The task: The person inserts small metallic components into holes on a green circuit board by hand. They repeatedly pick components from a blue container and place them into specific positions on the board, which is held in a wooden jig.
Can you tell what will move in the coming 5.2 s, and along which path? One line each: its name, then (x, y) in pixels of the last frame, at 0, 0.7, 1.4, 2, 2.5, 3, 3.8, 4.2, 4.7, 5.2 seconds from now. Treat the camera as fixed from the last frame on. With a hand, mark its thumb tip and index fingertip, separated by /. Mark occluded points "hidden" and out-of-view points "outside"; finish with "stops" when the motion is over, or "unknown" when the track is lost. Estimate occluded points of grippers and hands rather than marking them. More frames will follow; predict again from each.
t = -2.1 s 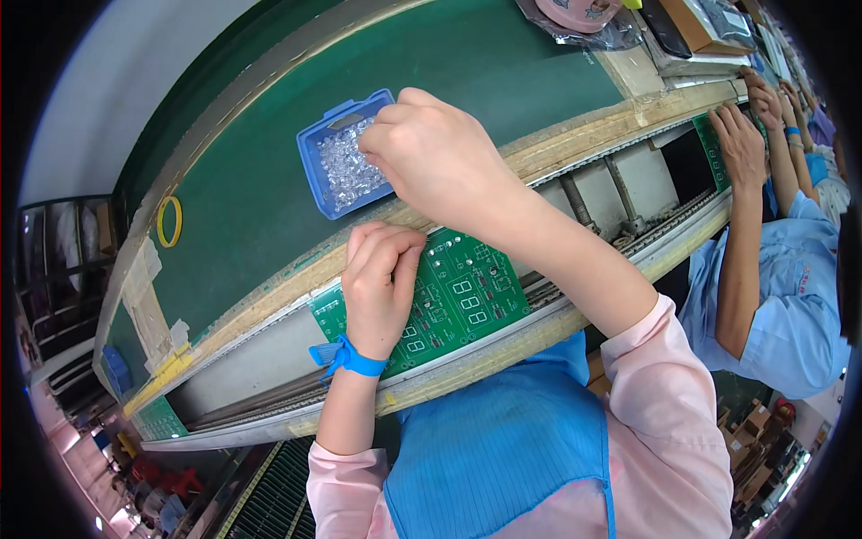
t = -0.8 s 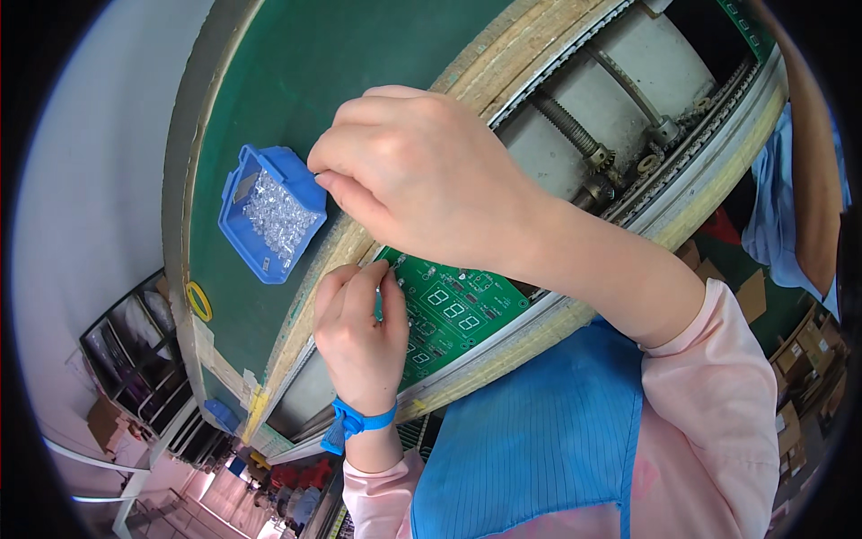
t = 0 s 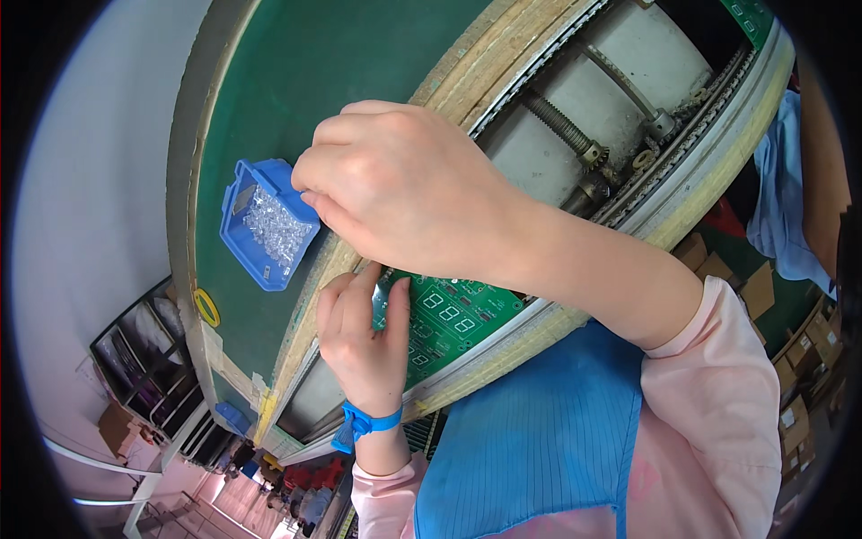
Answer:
small clear LED: (300, 194) (423, 309) (419, 342) (424, 270) (413, 256) (410, 264) hidden hidden hidden hidden
small clear LED: hidden hidden (398, 298) (396, 308) (395, 304) (390, 307) (422, 299) (416, 292) (417, 288) hidden
left hand: (391, 283)/(377, 266) (287, 211)/(280, 201) (398, 310)/(384, 293) (395, 309)/(385, 307) (394, 309)/(386, 307) (392, 315)/(381, 309) (421, 300)/(409, 295) (416, 292)/(405, 295) (416, 295)/(407, 300) (424, 298)/(413, 296)
right hand: (320, 194)/(326, 187) (428, 307)/(413, 295) (432, 339)/(414, 341) (450, 269)/(406, 268) (452, 258)/(406, 260) (454, 264)/(405, 267) (445, 269)/(402, 270) (436, 284)/(397, 271) stops

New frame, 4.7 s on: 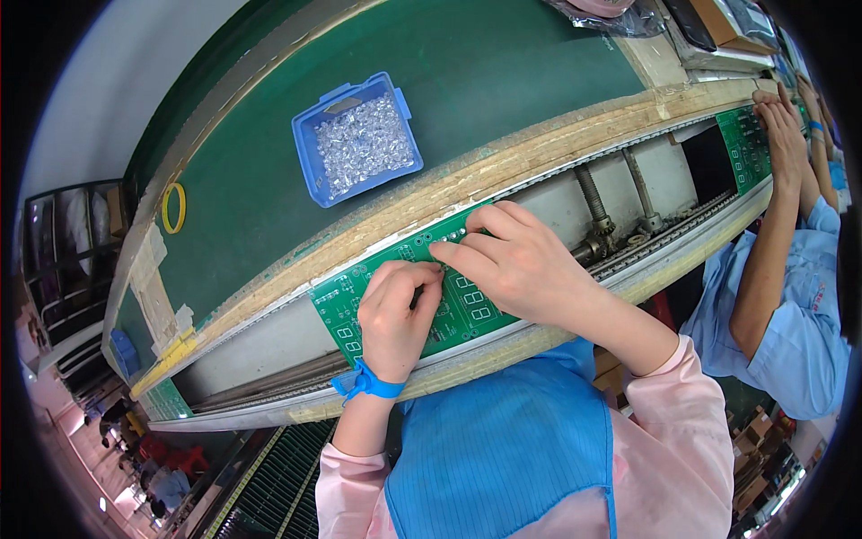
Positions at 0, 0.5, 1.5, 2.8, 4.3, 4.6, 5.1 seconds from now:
green circuit board: (415, 292) (415, 292) (435, 290) (457, 284) stops
left hand: (436, 277)/(432, 276) (447, 280)/(445, 272) (383, 299)/(317, 240) (354, 170)/(349, 153) (349, 222)/(347, 209) (378, 269)/(376, 260) (386, 268)/(387, 260)
right hand: (469, 273)/(444, 247) (469, 273)/(444, 245) (497, 245)/(483, 240) (408, 145)/(400, 143) (454, 244)/(445, 236) (458, 232)/(448, 224) (464, 235)/(450, 225)

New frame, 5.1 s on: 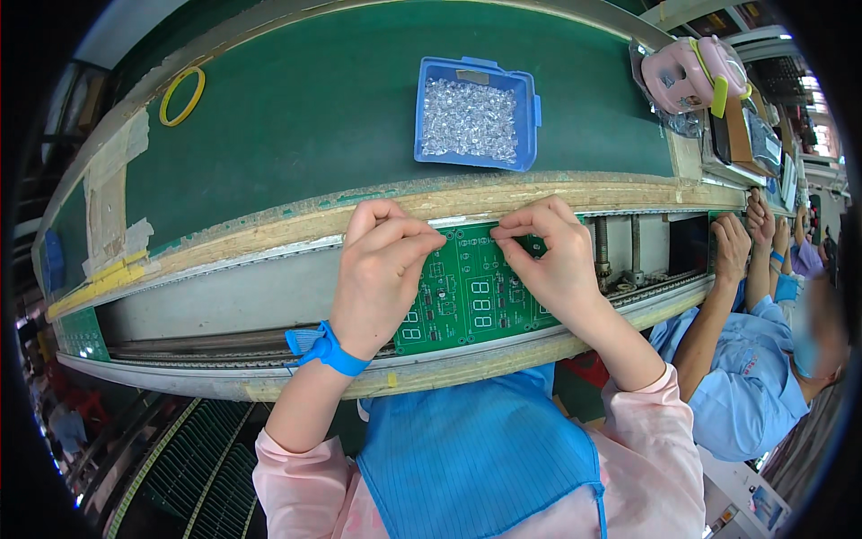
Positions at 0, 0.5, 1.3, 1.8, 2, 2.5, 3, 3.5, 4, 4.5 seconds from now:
small clear LED: hidden hidden hidden hidden hidden hidden hidden (511, 194) (509, 254) (488, 231)
left hand: (428, 247)/(438, 239) (428, 251)/(430, 225) (441, 258)/(449, 246) (435, 251)/(445, 244) (434, 250)/(444, 243) (436, 249)/(448, 241) (449, 255)/(463, 224) (447, 139)/(449, 121) (454, 132)/(450, 124) (461, 197)/(474, 185)
right hand: (509, 240)/(505, 226) (506, 243)/(502, 229) (504, 245)/(504, 225) (510, 221)/(512, 198) (501, 148)/(503, 134) (471, 155)/(476, 152) (485, 140)/(474, 128) (519, 198)/(514, 173) (515, 256)/(519, 221) (500, 242)/(492, 220)

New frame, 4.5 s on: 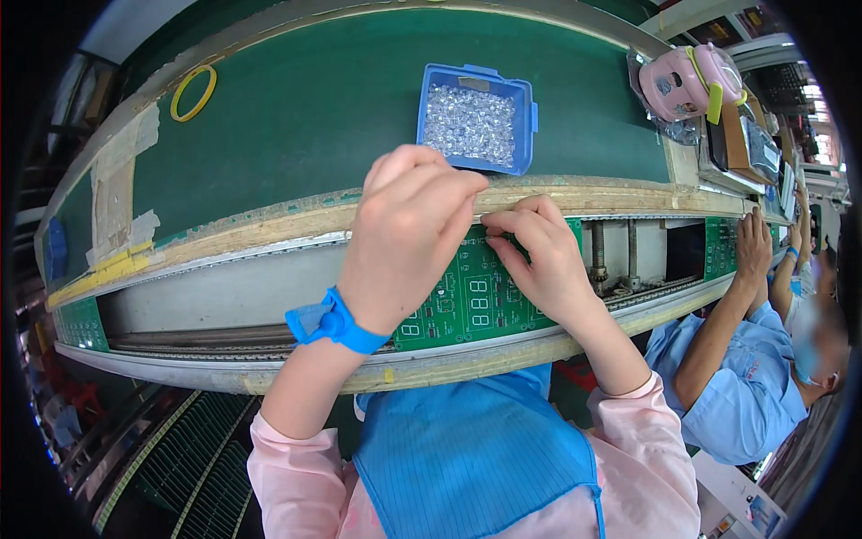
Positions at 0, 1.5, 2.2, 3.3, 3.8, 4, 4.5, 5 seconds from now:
left hand: (459, 197)/(471, 185) (435, 249)/(444, 235) (439, 240)/(446, 231) (438, 249)/(448, 238) (436, 252)/(448, 238) (439, 252)/(451, 236) (417, 167)/(420, 147) (442, 134)/(437, 128)
right hand: (497, 243)/(489, 221) (483, 254)/(482, 240) (480, 144)/(476, 132) (446, 158)/(449, 151) (442, 160)/(441, 154) (442, 158)/(442, 153) (463, 148)/(457, 141) (519, 213)/(508, 200)

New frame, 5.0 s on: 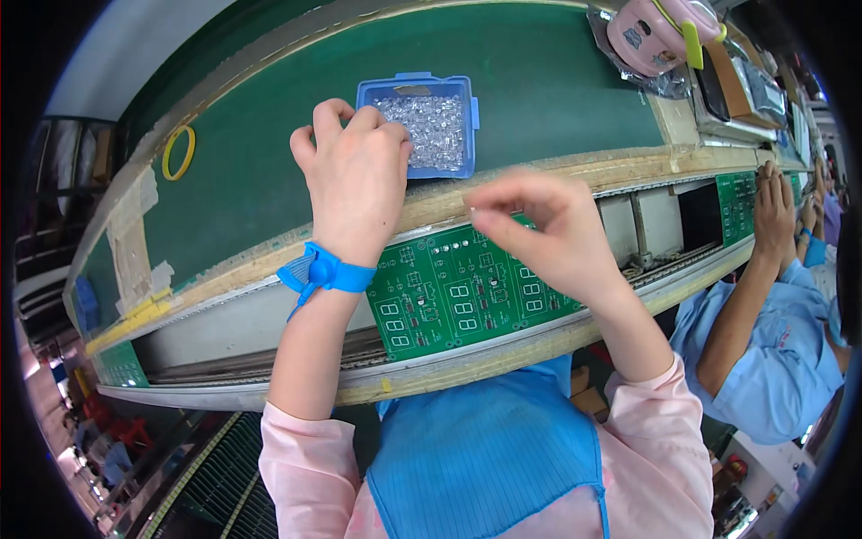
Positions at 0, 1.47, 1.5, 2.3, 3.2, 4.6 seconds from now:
small clear LED: (471, 210) (464, 257) (461, 257) hidden hidden hidden
small clear LED: hidden (414, 254) (414, 256) (419, 270) (424, 266) (436, 262)
small clear LED: hidden hidden hidden hidden (447, 203) (475, 267)
left hand: (400, 146)/(394, 140) (397, 261)/(403, 250) (398, 264)/(405, 252) (408, 279)/(409, 272) (411, 277)/(414, 272) (428, 269)/(444, 209)
right hand: (477, 214)/(464, 202) (488, 272)/(472, 252) (487, 275)/(472, 255) (449, 161)/(436, 150) (466, 205)/(457, 196) (492, 275)/(486, 266)

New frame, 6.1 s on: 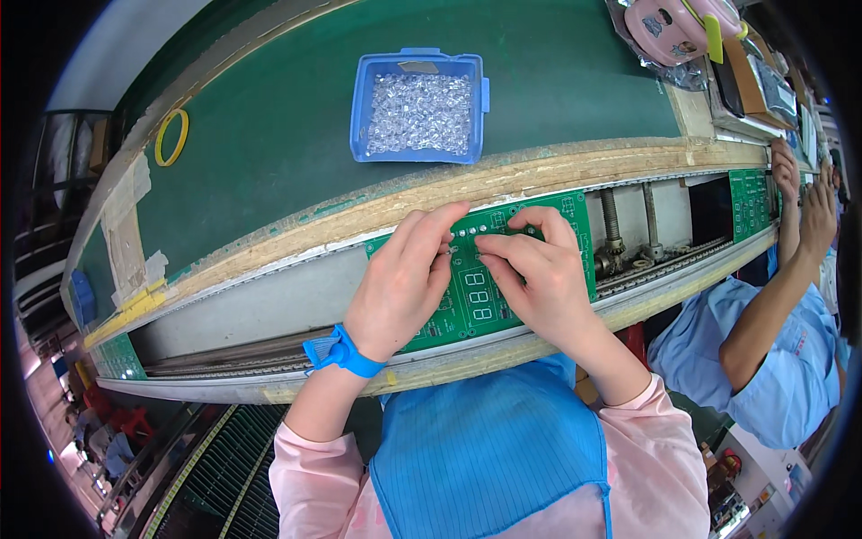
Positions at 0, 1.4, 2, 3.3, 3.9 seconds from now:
small clear LED: (450, 249) hidden (431, 250) hidden hidden
left hand: (443, 258)/(462, 203) (427, 259)/(464, 193) (413, 254)/(424, 190) (423, 261)/(447, 204) (423, 279)/(397, 184)
right hand: (490, 259)/(483, 239) (477, 274)/(483, 258) (389, 127)/(386, 110) (385, 134)/(385, 127) (413, 128)/(413, 118)

